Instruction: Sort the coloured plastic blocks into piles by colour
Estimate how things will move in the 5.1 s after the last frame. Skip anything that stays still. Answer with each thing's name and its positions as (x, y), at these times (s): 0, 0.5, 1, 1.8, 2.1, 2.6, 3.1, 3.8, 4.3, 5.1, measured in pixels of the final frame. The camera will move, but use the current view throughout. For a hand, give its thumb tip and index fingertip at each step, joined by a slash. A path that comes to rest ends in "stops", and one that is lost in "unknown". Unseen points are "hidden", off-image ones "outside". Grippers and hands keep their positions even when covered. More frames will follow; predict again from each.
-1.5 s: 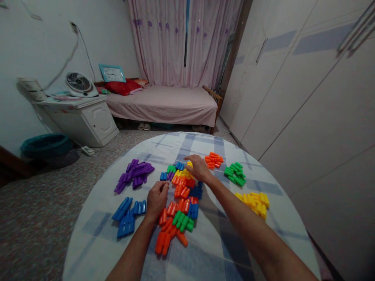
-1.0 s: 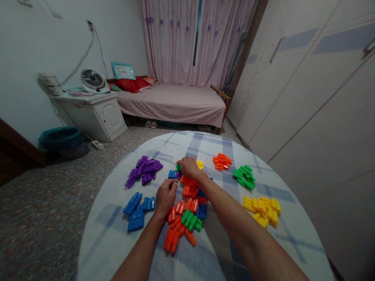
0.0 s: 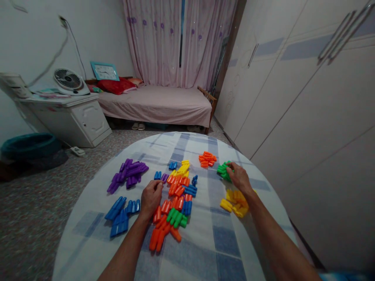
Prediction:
purple plastic block: (165, 178) (165, 178) (165, 178) (165, 178) (165, 178) (165, 178) (167, 179) (147, 166) (144, 167) hidden
small blue plastic block: (158, 176) (158, 176) (158, 176) (158, 176) (158, 176) (158, 176) (158, 176) (158, 176) (158, 176) (146, 179)
left hand: (161, 183)/(164, 183) (162, 183)/(164, 184) (162, 183)/(165, 184) (164, 184)/(165, 185) (162, 185)/(164, 185) (157, 179)/(160, 175) (167, 182)/(169, 177) (147, 170)/(150, 163) (143, 162)/(144, 161) (163, 178)/(165, 173)
right hand: (227, 168)/(225, 166) (218, 172)/(214, 170) (201, 188)/(196, 188) stops

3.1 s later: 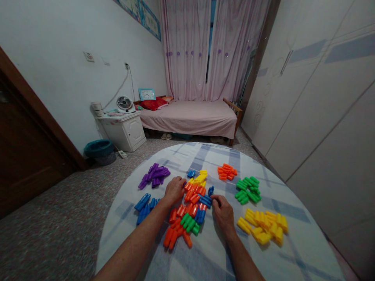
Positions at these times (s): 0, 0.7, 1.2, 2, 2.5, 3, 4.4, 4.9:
purple plastic block: (185, 185) (169, 171) (167, 172) hidden hidden hidden hidden hidden
small blue plastic block: (177, 181) (177, 181) (177, 181) (167, 182) (160, 183) (143, 199) hidden hidden
blue plastic block: (191, 173) (191, 173) (191, 173) (191, 173) (191, 173) (191, 173) (165, 178) (140, 199)
left hand: (184, 188)/(187, 184) (169, 174)/(171, 169) (166, 167)/(167, 167) (181, 184)/(183, 180) (163, 184)/(166, 180) (141, 196)/(143, 191) (168, 181)/(169, 172) (143, 198)/(142, 192)

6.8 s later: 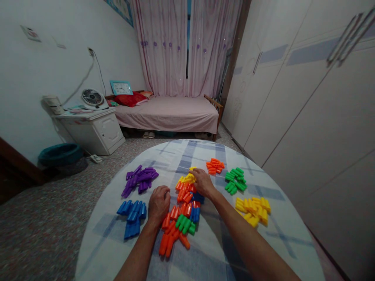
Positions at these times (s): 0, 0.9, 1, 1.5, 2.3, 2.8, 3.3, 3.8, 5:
large yellow plastic block: (191, 176) (253, 185) (266, 190) (265, 197) stops
yellow plastic block: hidden (193, 181) (193, 181) (193, 181) (193, 181) (193, 181) (210, 179) (249, 195) (250, 196)
right hand: (197, 181)/(188, 173) (256, 190)/(254, 186) (270, 195)/(268, 190) (272, 203)/(269, 200) (202, 186)/(195, 178) (196, 185)/(193, 179) (210, 184)/(210, 176) (252, 196)/(251, 192) (214, 182)/(209, 176)

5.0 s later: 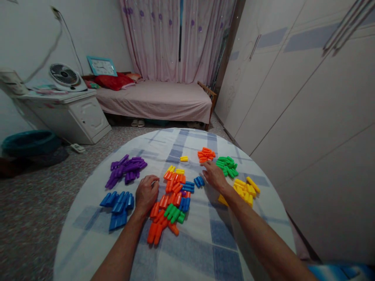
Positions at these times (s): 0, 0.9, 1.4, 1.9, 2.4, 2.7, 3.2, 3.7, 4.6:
small yellow plastic block: (184, 158) (187, 164) (191, 168) hidden hidden hidden hidden hidden hidden
yellow plastic block: (180, 171) (180, 171) (180, 171) (180, 171) (180, 171) (180, 171) (180, 171) (178, 170) (247, 186)
right hand: (205, 171)/(200, 165) (189, 167)/(187, 163) (193, 170)/(192, 166) (229, 185)/(227, 179) unknown

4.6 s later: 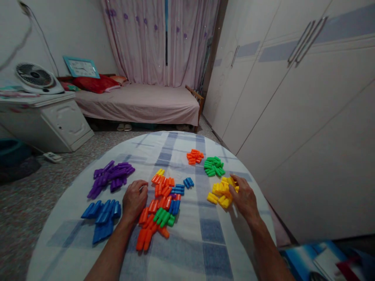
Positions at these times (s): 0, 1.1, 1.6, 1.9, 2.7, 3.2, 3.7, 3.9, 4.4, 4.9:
yellow plastic block: (160, 173) (160, 171) (169, 175) (172, 179) (235, 185) (234, 184) hidden hidden hidden hidden
orange plastic block: hidden hidden hidden hidden (157, 190) (157, 190) (155, 189) (156, 189) (155, 189) (151, 196)
left hand: (145, 186)/(148, 185) (145, 186)/(149, 184) (145, 185)/(148, 185) (147, 183)/(149, 179) (152, 186)/(154, 185) (153, 186)/(155, 186) (158, 192)/(158, 188) (156, 190)/(159, 187) (155, 190)/(158, 185) (184, 188)/(187, 178)
right hand: (231, 184)/(229, 176) (165, 173)/(157, 171) (171, 177)/(172, 173) (179, 178)/(178, 176) (238, 187)/(238, 185) (211, 188)/(208, 184) (189, 189)/(185, 186) (188, 189)/(184, 187) (191, 186)/(188, 184) (199, 182)/(197, 179)

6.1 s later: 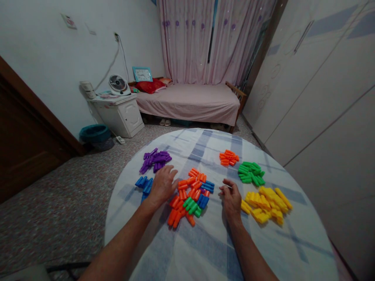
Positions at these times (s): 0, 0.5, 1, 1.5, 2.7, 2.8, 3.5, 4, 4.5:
blue plastic block: (208, 187) (197, 180) (185, 172) hidden (157, 180) stops
green plastic block: (192, 207) (192, 207) (192, 207) (192, 207) (232, 177) (240, 173) (241, 168) stops
left hand: (178, 180)/(180, 174) (215, 189)/(215, 188) (189, 173)/(190, 168) (173, 180)/(173, 175) (189, 177)/(192, 177) stops
right hand: (224, 186)/(224, 181) (225, 186)/(224, 181) (223, 186)/(222, 181) (214, 191)/(211, 187) (234, 178)/(235, 174) (240, 173)/(243, 170) (227, 182)/(223, 179) (210, 203)/(204, 192) (207, 202)/(203, 196)

